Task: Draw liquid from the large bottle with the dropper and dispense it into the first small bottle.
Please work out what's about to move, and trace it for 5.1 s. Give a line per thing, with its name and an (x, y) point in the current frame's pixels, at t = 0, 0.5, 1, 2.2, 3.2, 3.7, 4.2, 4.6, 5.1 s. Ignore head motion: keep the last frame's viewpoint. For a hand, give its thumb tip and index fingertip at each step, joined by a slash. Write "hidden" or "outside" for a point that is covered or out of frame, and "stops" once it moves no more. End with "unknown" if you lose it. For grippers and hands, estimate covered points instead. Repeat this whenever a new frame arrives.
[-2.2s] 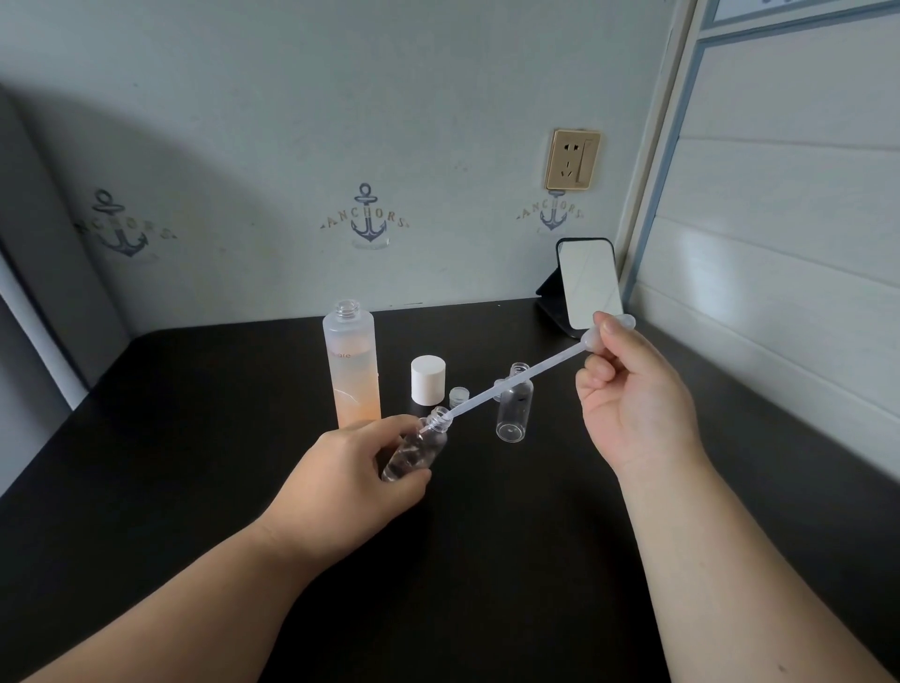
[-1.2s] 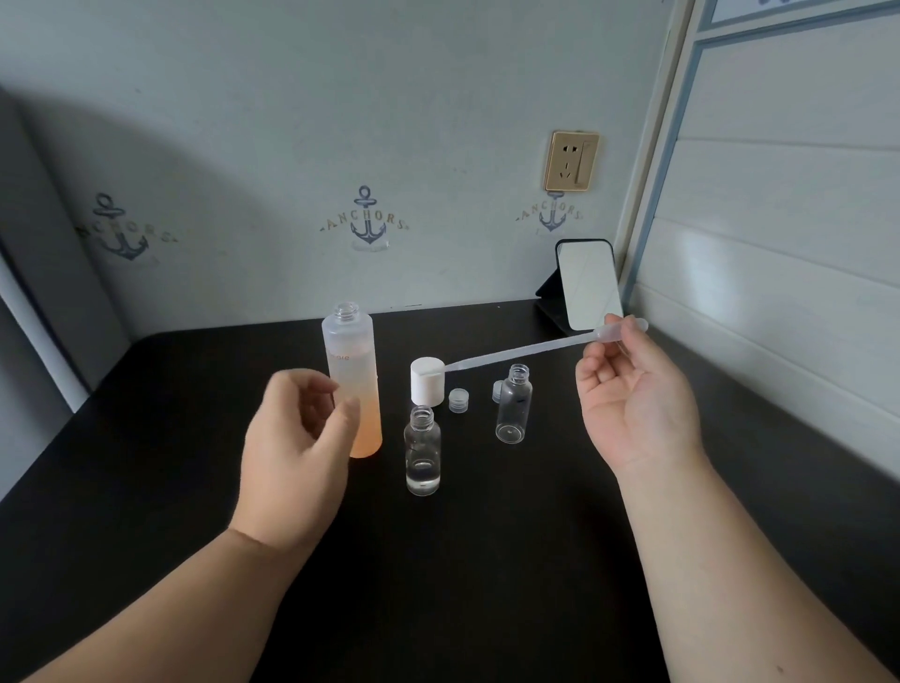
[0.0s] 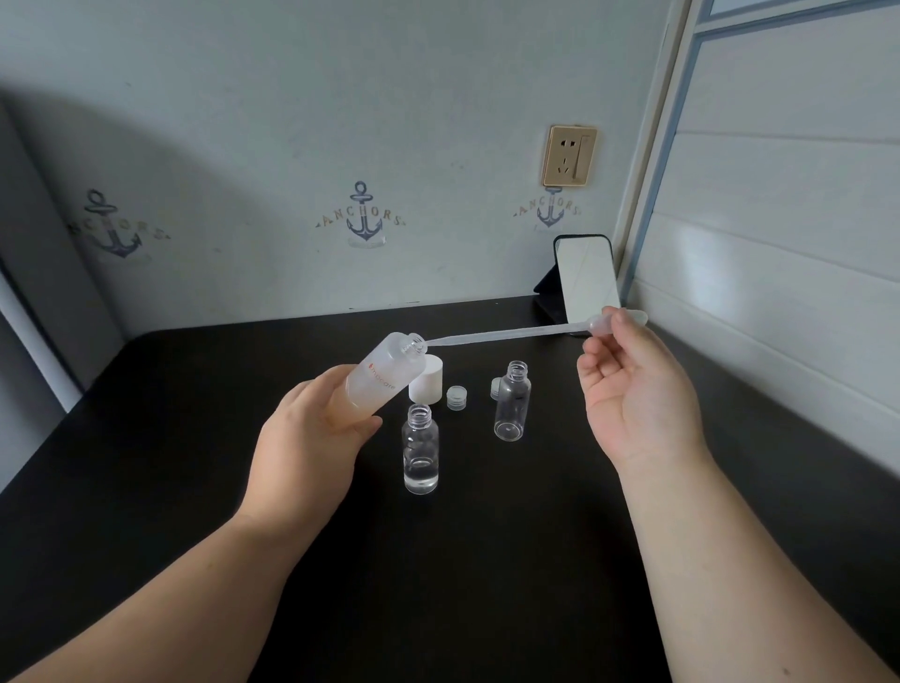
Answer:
translucent plastic dropper: (534, 331) (493, 354) (484, 359) (534, 360) (535, 358) (534, 360) (532, 369) (533, 370) (532, 356)
large frosted orange bottle: (371, 383) (391, 393) (391, 394) (353, 381) stops
left hand: (372, 417)/(363, 372) (376, 425)/(367, 369) (376, 427)/(364, 368) (379, 402)/(350, 377) (400, 432)/(402, 412) (432, 469)/(426, 433) (423, 468)/(428, 420) (427, 468)/(435, 425) (444, 480)/(426, 429)
right hand: (606, 318)/(601, 317) (556, 332)/(551, 325) (551, 335)/(539, 329) (608, 315)/(603, 321) (609, 316)/(596, 319) (606, 315)/(597, 317) (600, 319)/(593, 319) (600, 321)/(597, 320) (607, 319)/(592, 317)

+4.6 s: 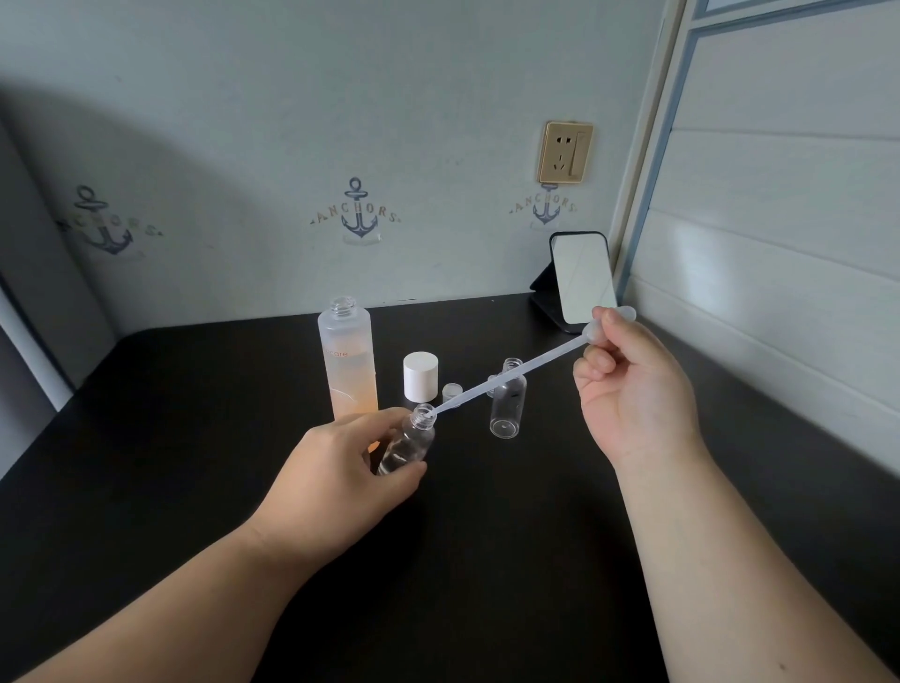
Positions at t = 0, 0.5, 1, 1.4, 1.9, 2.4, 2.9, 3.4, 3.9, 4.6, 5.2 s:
translucent plastic dropper: (529, 366) (528, 353) (510, 343) (494, 332) (513, 322) (517, 333) (469, 360) (479, 352) (520, 328) (528, 357) (530, 358)
large frosted orange bottle: (349, 375) (349, 375) (349, 375) (352, 379) (365, 376) (367, 381) (387, 388) (383, 388) (365, 378) (347, 378) (347, 377)
left hand: (422, 465)/(430, 422) (439, 477)/(421, 426) (338, 401)/(300, 355) (378, 407)/(356, 383) (379, 411)/(370, 370) (358, 416)/(354, 368) (367, 425)/(362, 365) (367, 425)/(357, 364) (357, 412)/(347, 364) (381, 405)/(343, 374) (337, 413)/(339, 396)
right hand: (595, 317)/(592, 316) (603, 315)/(588, 313) (596, 317)/(579, 314) (585, 316)/(567, 315) (600, 312)/(586, 310) (593, 316)/(591, 318) (528, 338)/(520, 332) (548, 328)/(536, 324) (603, 314)/(587, 315) stops

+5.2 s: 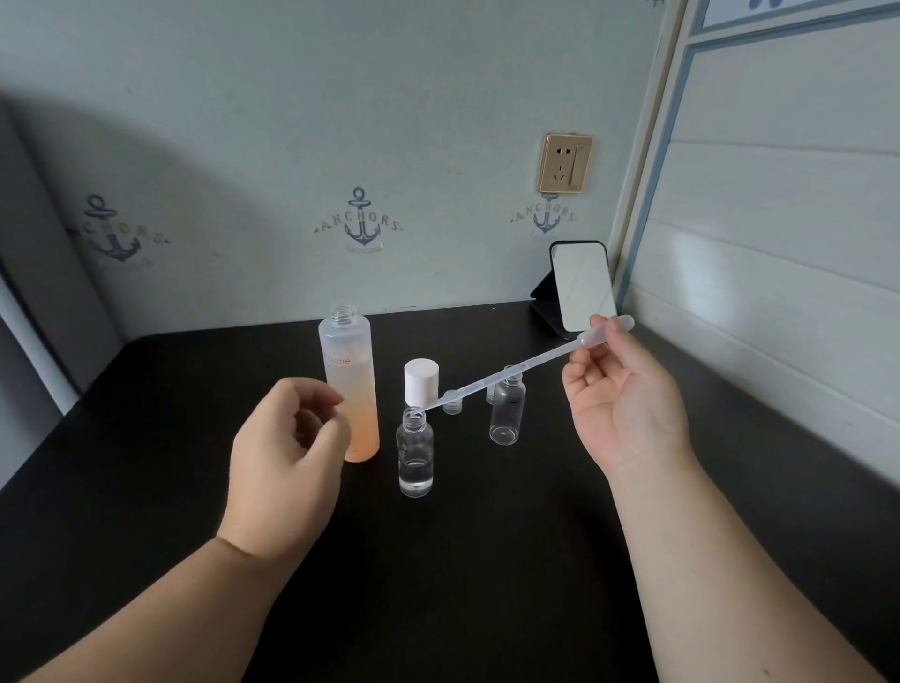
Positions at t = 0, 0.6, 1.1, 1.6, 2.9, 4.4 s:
translucent plastic dropper: (529, 365) (525, 364) (528, 371) (528, 371) (519, 345) (492, 352)
large frosted orange bottle: (350, 386) (350, 386) (350, 386) (350, 386) (349, 385) (379, 393)
left hand: (339, 418)/(341, 402) (429, 473)/(418, 433) (421, 474)/(423, 426) (421, 474)/(421, 426) (382, 413)/(347, 370) (366, 427)/(355, 369)
right hand: (597, 323)/(587, 322) (593, 323)/(585, 322) (593, 325)/(585, 329) (591, 330)/(587, 326) (599, 323)/(590, 323) (559, 334)/(553, 330)

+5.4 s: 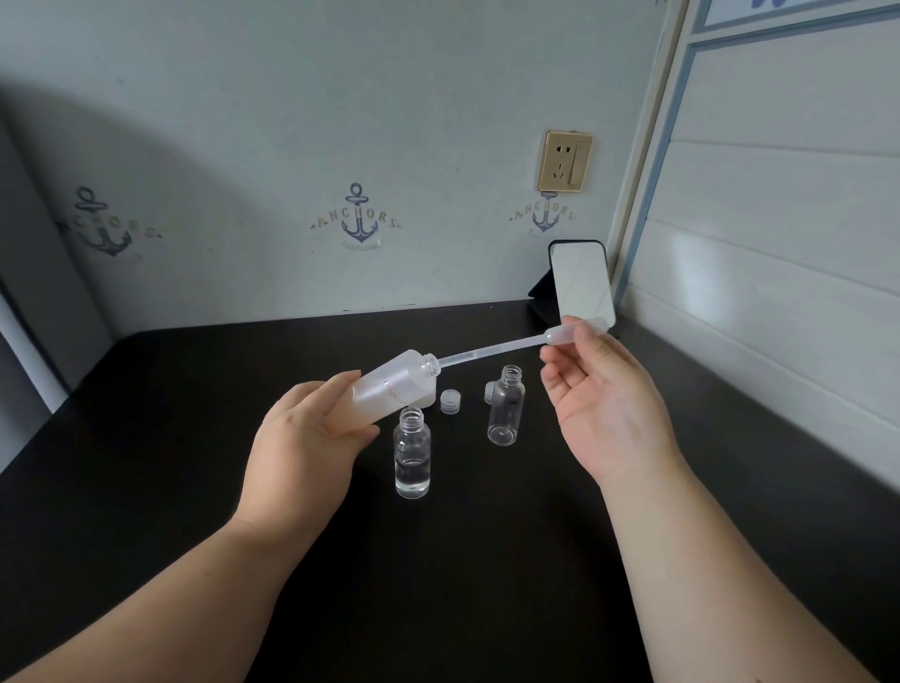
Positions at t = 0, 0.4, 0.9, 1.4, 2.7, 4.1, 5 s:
translucent plastic dropper: (501, 348) (526, 333) (533, 357) (528, 366) (527, 371) (524, 349) (519, 328)
large frosted orange bottle: (378, 393) (363, 381) (344, 383) (344, 382) (344, 382) (344, 382) (367, 376)
left hand: (366, 427)/(353, 369) (362, 412)/(347, 370) (372, 404)/(330, 370) (336, 424)/(318, 375) (424, 473)/(433, 437) (329, 386)/(315, 374) (378, 410)/(368, 376)
right hand: (574, 330)/(562, 325) (607, 322)/(595, 325) (602, 322)/(593, 319) (601, 327)/(588, 323) (593, 330)/(587, 327) (600, 326)/(598, 328) (603, 322)/(589, 324)

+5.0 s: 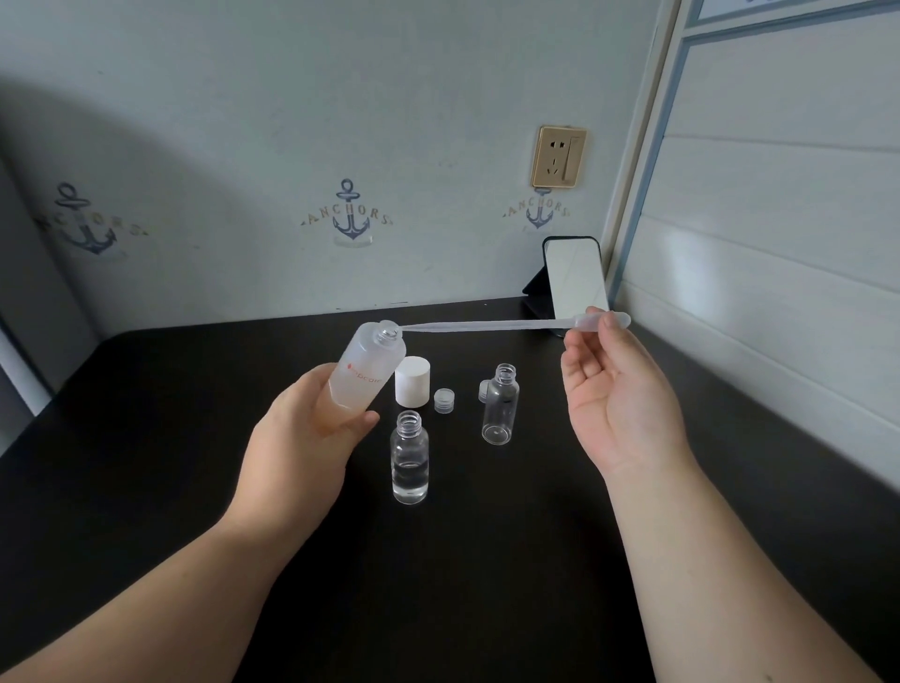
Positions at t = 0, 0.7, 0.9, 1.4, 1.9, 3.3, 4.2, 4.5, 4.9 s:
translucent plastic dropper: (513, 325) (489, 353) (470, 364) (469, 364) (521, 334) (522, 366) stops
large frosted orange bottle: (359, 376) (374, 393) (379, 396) (381, 397) (365, 385) (336, 382) stops
left hand: (370, 410)/(359, 375) (365, 425)/(354, 368) (368, 427)/(356, 369) (374, 429)/(359, 372) (360, 416)/(347, 367) (308, 406)/(300, 377) (420, 479)/(420, 432) stops
right hand: (598, 319)/(584, 321) (553, 334)/(551, 330) (533, 343)/(527, 335) (537, 341)/(523, 335) (601, 321)/(583, 322) (593, 323)/(586, 321) (592, 321)/(590, 325) (590, 321)/(594, 328) (589, 324)/(587, 322)

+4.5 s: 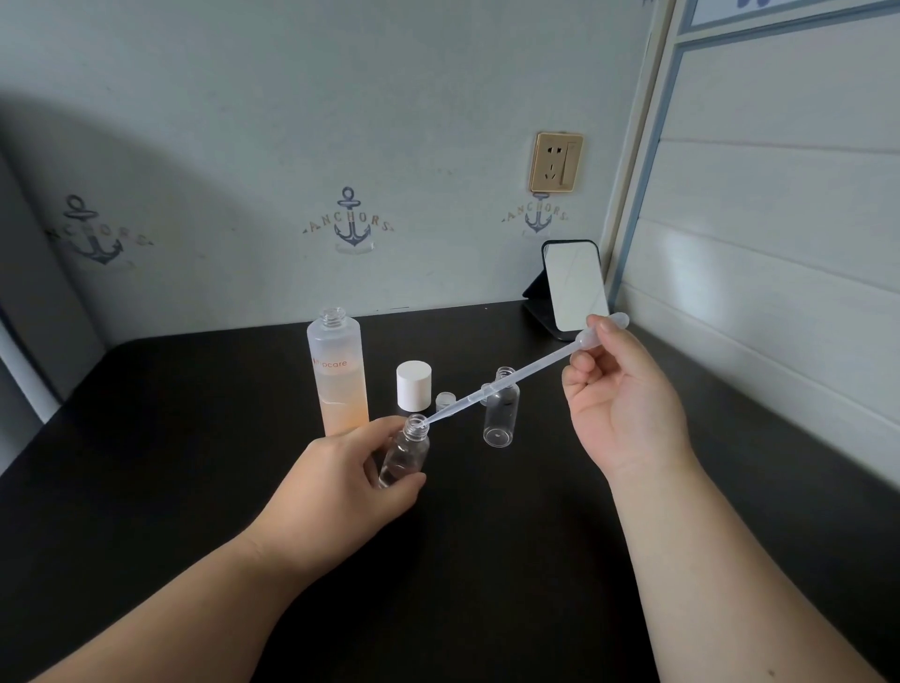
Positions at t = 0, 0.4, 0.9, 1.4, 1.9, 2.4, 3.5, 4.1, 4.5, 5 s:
translucent plastic dropper: (525, 372) (522, 372) (523, 367) (528, 361) (507, 341) (510, 326) (464, 377) (490, 358) (526, 341) (529, 359)
large frosted orange bottle: (339, 386) (339, 386) (339, 386) (339, 386) (339, 385) (355, 380) (386, 403) (382, 400) (371, 392) (343, 382)
left hand: (423, 482)/(426, 435) (424, 482)/(426, 438) (431, 483)/(421, 440) (402, 442)/(402, 429) (372, 410)/(333, 374) (374, 412)/(363, 378) (375, 433)/(363, 378) (370, 431)/(358, 375) (364, 421)/(352, 373) (370, 410)/(338, 378)
right hand: (588, 323)/(591, 331) (587, 327)/(584, 325) (587, 325)/(585, 325) (596, 326)/(593, 327) (591, 325)/(579, 324) (597, 319)/(587, 323) (524, 352)/(516, 344) (555, 334)/(543, 335) (605, 319)/(590, 326) (602, 319)/(589, 324)

